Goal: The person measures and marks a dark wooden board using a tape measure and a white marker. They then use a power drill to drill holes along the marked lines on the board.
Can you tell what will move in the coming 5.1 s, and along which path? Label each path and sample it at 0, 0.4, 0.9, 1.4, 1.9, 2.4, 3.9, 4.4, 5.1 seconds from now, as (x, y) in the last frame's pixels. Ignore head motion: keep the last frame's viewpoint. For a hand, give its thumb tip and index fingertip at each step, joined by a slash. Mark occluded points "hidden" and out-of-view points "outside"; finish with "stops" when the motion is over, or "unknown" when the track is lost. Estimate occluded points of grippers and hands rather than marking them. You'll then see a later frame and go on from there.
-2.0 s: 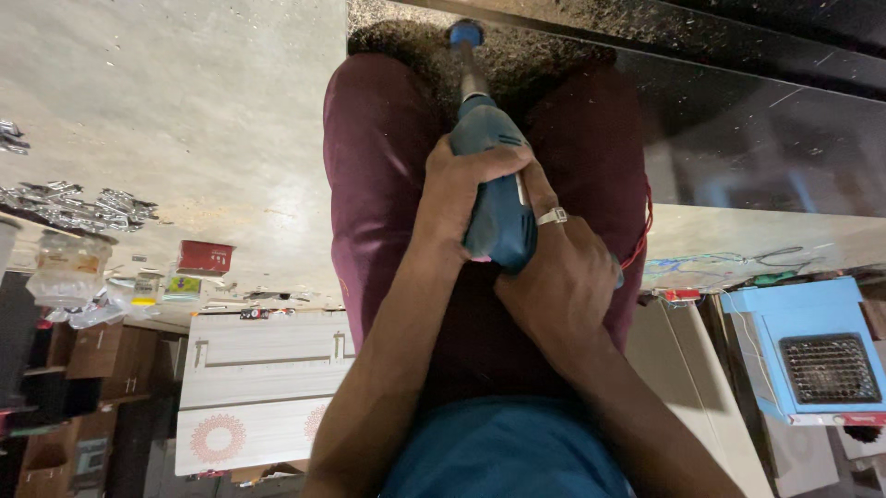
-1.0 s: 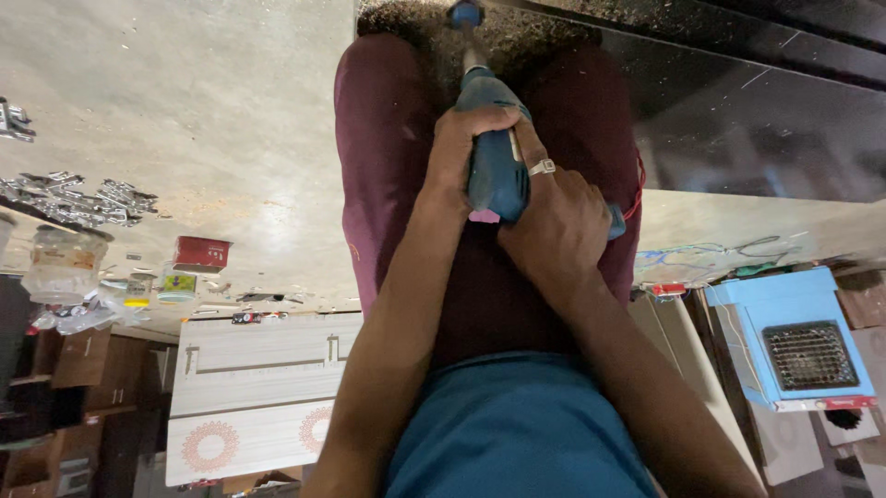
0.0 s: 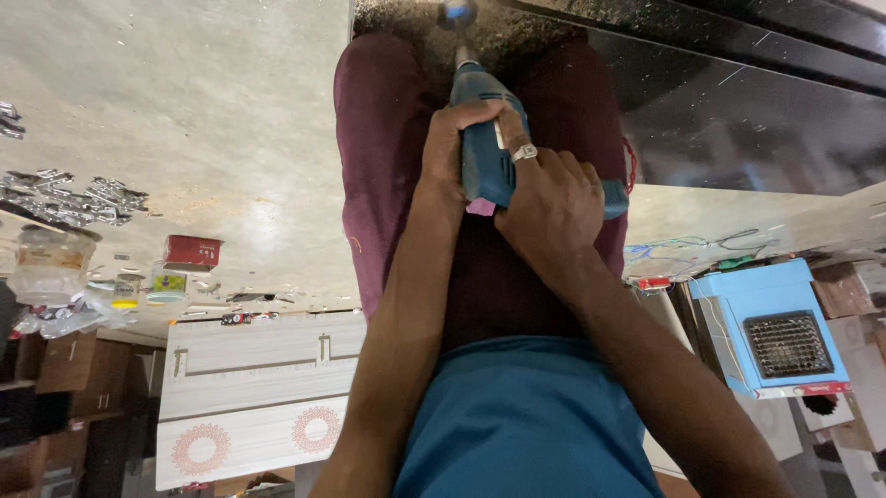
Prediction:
left hand: (489, 103)/(503, 103) (489, 99)/(505, 101) (487, 105)/(506, 105) (497, 96)/(513, 100) (482, 103)/(506, 101) (483, 109)/(514, 98) (487, 106)/(528, 90) stops
right hand: (501, 188)/(514, 122) (495, 183)/(518, 117) (500, 183)/(518, 140) (512, 189)/(532, 143) (501, 189)/(520, 125) (510, 194)/(523, 143) (519, 163)/(530, 132) (519, 169)/(518, 116) (514, 184)/(533, 134)

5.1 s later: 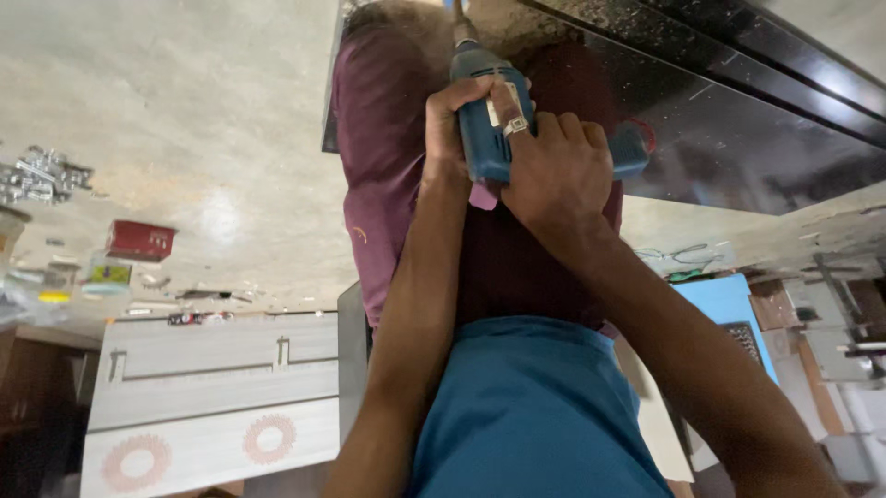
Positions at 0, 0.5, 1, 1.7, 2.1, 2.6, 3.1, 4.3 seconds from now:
left hand: (479, 85)/(515, 77) (487, 90)/(499, 86) (479, 76)/(497, 85) (577, 149)/(563, 159) (661, 199)/(651, 205) (713, 99)/(709, 111) (706, 71)/(706, 87) (807, 117)/(757, 110)
right hand: (497, 174)/(518, 124) (495, 180)/(520, 129) (493, 177)/(513, 102) (533, 246)/(580, 234) (587, 251)/(638, 249) (691, 217)/(746, 174) (731, 197)/(777, 137) (732, 189)/(779, 125)

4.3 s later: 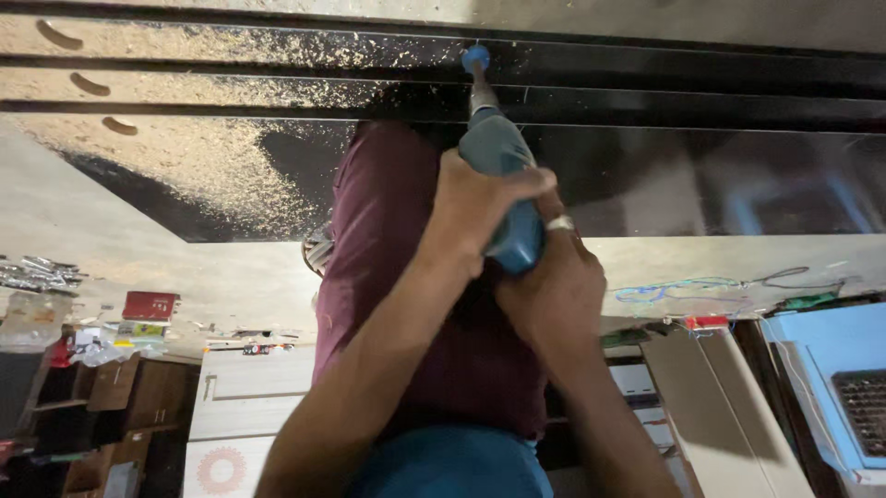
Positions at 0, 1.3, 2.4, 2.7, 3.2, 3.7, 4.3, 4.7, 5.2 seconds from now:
left hand: (547, 174)/(520, 161) (516, 152)/(520, 154) (514, 154)/(521, 146) (500, 147)/(511, 157) (510, 139)/(516, 166) (503, 148)/(511, 145) (519, 146)/(526, 138) (501, 147)/(518, 132) (503, 147)/(518, 128)
right hand: (504, 267)/(545, 179) (521, 252)/(537, 161) (533, 243)/(536, 163) (522, 247)/(535, 204) (526, 244)/(539, 203) (521, 253)/(529, 173) (559, 239)/(545, 167) (541, 243)/(530, 167) (546, 240)/(521, 150)

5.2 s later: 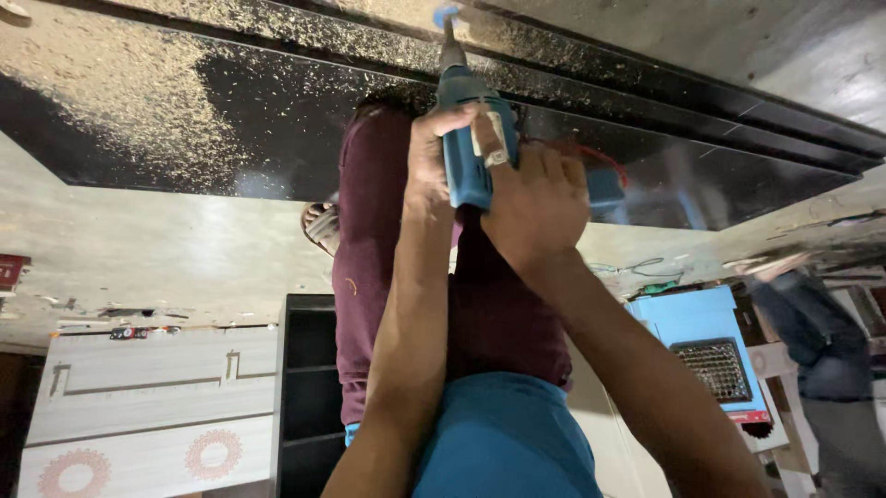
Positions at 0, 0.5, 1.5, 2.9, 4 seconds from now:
left hand: (465, 110)/(477, 96) (469, 102)/(475, 101) (461, 102)/(475, 95) (475, 110)/(483, 125) (531, 176)/(524, 173)
right hand: (495, 200)/(486, 112) (506, 193)/(493, 125) (494, 193)/(485, 119) (519, 243)/(541, 183) (503, 248)/(532, 178)

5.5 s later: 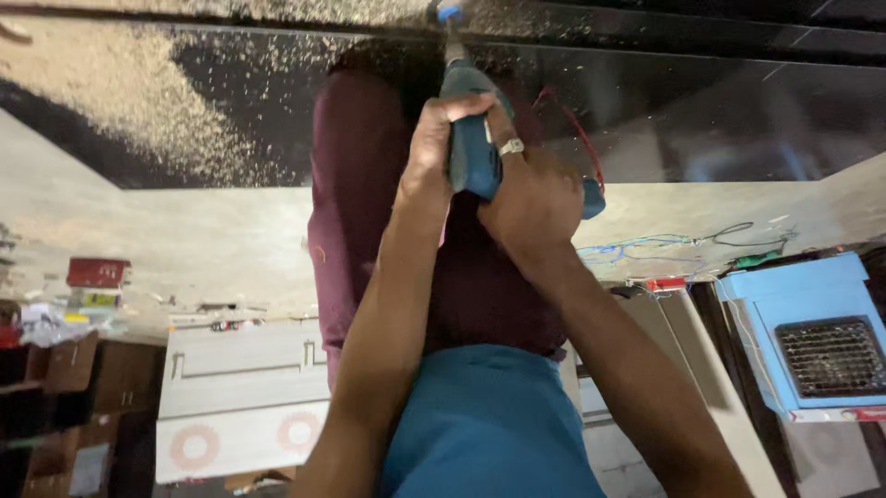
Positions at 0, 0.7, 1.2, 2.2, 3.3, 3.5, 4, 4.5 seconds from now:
left hand: (479, 97)/(489, 103) (490, 96)/(501, 97) (481, 103)/(493, 104) (481, 94)/(494, 90) (472, 94)/(481, 122) (470, 91)/(480, 115) (481, 89)/(486, 88) (475, 96)/(499, 85)
right hand: (497, 195)/(500, 110) (504, 190)/(512, 112) (500, 197)/(502, 117) (508, 192)/(506, 102) (513, 182)/(506, 125) (511, 185)/(504, 122) (513, 186)/(512, 128) (509, 182)/(494, 97)

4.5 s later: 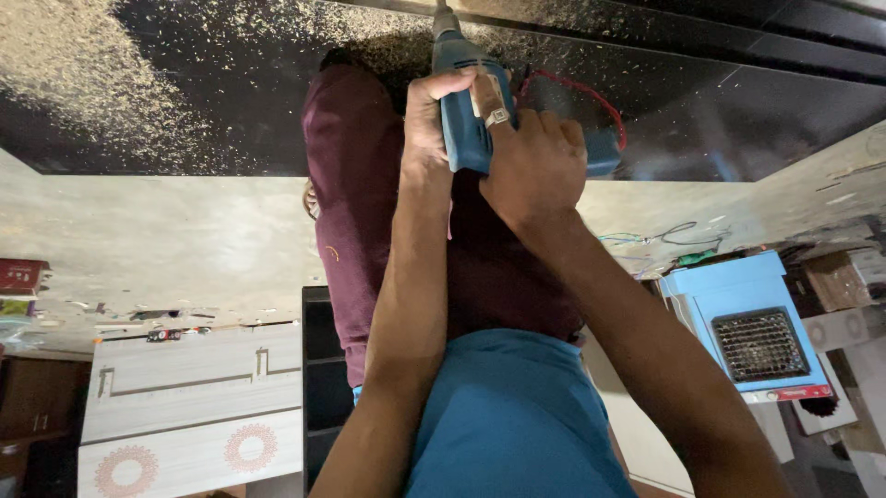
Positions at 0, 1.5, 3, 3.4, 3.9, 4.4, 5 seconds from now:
left hand: (461, 76)/(484, 67) (432, 10)/(474, 23) (436, 78)/(467, 85) (436, 76)/(468, 81) (434, 70)/(464, 79) (491, 128)/(487, 131) (469, 120)/(478, 118)
right hand: (493, 167)/(484, 76) (502, 174)/(498, 70) (494, 214)/(515, 142) (494, 213)/(519, 141) (492, 211)/(518, 139) (483, 220)/(501, 136) (482, 211)/(495, 164)

